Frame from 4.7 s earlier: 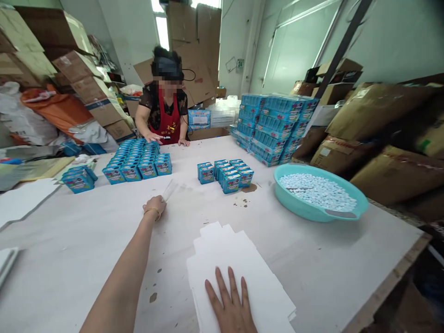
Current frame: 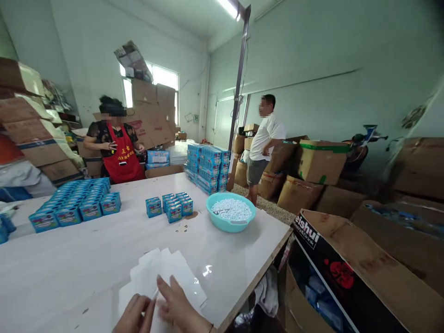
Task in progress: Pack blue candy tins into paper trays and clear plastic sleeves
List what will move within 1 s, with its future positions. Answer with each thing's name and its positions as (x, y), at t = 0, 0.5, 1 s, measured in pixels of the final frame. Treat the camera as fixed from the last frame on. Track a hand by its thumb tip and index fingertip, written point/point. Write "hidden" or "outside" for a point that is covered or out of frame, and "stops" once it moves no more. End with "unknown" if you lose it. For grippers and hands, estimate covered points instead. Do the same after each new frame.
clear plastic sleeve: (186, 285) (219, 271) (208, 281)
stack of flat white paper tray blanks: (160, 289) (158, 300) (156, 311)
right hand: (155, 283)/(159, 282) (234, 255)/(238, 254) outside/(187, 300)

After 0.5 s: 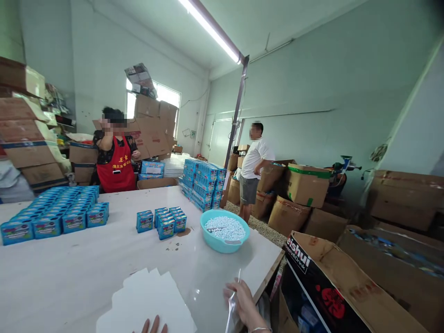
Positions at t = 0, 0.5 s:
clear plastic sleeve: (215, 294) (204, 305)
stack of flat white paper tray blanks: (145, 327) outside
right hand: (232, 275)/(234, 276) outside/(181, 326)

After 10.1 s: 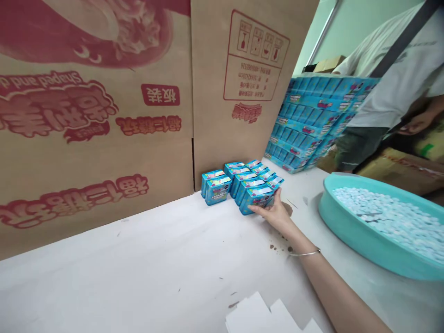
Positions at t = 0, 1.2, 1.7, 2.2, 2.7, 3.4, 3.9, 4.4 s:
large flattened cardboard box with red print: hidden hidden hidden outside outside (1, 24) outside (56, 39)
cluster of small blue candy boxes: (254, 186) hidden (246, 196) stops

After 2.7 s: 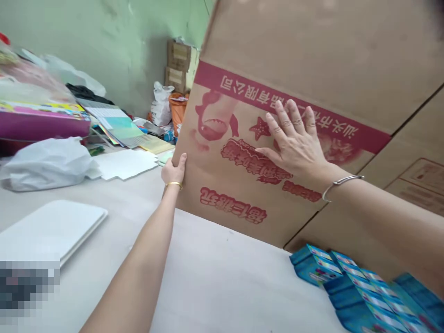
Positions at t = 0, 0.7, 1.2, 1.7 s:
large flattened cardboard box with red print: (305, 125) (308, 135) (296, 134) (307, 135)
right hand: (260, 149)/(267, 113) (276, 163)/(286, 135) (275, 169)/(283, 143) (277, 181)/(285, 155)

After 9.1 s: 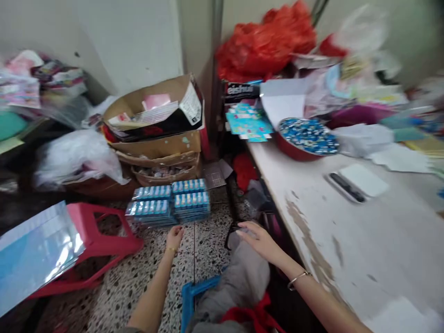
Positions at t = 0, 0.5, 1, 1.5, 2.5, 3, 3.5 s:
stack of flat white paper tray blanks: (401, 318) (401, 318) (401, 318) (401, 318) (401, 318) (401, 318) outside
plastic-wrapped tray of blue candy tins: (191, 202) (191, 197) (248, 194) outside outside outside outside
right hand: (237, 230)/(235, 225) (206, 200)/(210, 202) unknown

